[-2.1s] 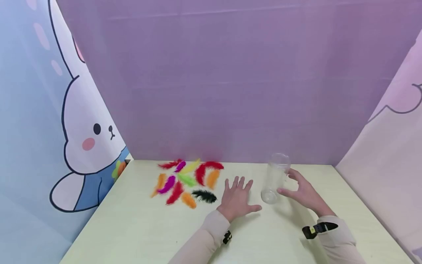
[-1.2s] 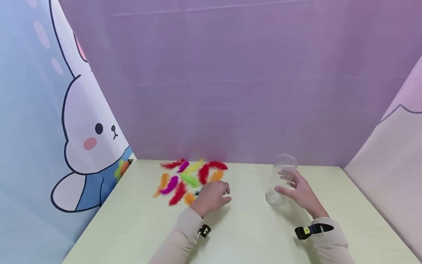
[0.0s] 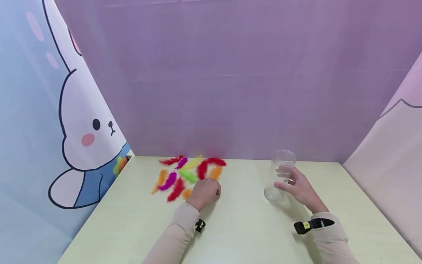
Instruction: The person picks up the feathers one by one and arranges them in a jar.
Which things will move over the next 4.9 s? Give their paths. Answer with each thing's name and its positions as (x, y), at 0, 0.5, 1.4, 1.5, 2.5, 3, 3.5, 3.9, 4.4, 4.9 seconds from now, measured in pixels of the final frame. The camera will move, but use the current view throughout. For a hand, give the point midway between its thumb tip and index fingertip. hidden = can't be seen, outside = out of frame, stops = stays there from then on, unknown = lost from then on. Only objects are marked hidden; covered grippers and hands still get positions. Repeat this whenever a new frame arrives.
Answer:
black feather: hidden hidden hidden hidden (224, 182) (229, 178) (235, 175) (243, 171) (255, 159) (271, 148)
left hand: (217, 196) (214, 193) (214, 194) (212, 194) (222, 175) (224, 173) (229, 170) (236, 166) (247, 153) (261, 142)

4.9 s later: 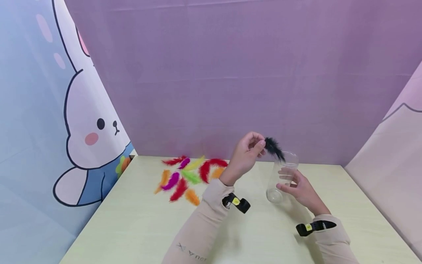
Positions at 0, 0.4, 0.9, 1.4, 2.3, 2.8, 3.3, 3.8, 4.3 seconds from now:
black feather: (274, 149) (278, 147) (279, 151) (281, 154) (279, 159) (279, 162) (275, 192) stops
left hand: (264, 142) (268, 141) (271, 145) (276, 150) (277, 154) (279, 154) (273, 157) (253, 168) (228, 173)

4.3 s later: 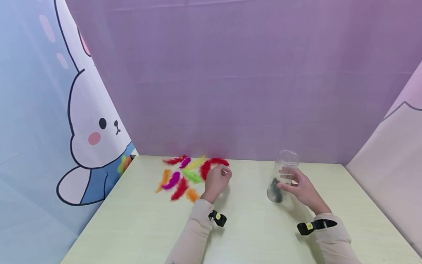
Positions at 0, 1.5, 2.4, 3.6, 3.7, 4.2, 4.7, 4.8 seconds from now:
orange feather: hidden (218, 175) (221, 171) (227, 162) (228, 162) (232, 161) (240, 161) (242, 160)
left hand: (229, 172) (210, 184) (214, 167) (219, 158) (220, 157) (223, 156) (231, 156) (233, 155)

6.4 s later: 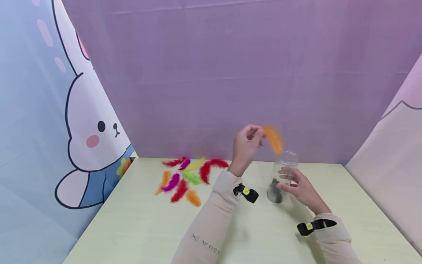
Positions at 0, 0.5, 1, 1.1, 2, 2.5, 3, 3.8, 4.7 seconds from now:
orange feather: (274, 139) (280, 142) (282, 148) (283, 150) (284, 161) (278, 187) stops
left hand: (263, 131) (270, 134) (274, 141) (274, 142) (276, 151) (274, 154) (262, 164) (240, 173) (212, 175)

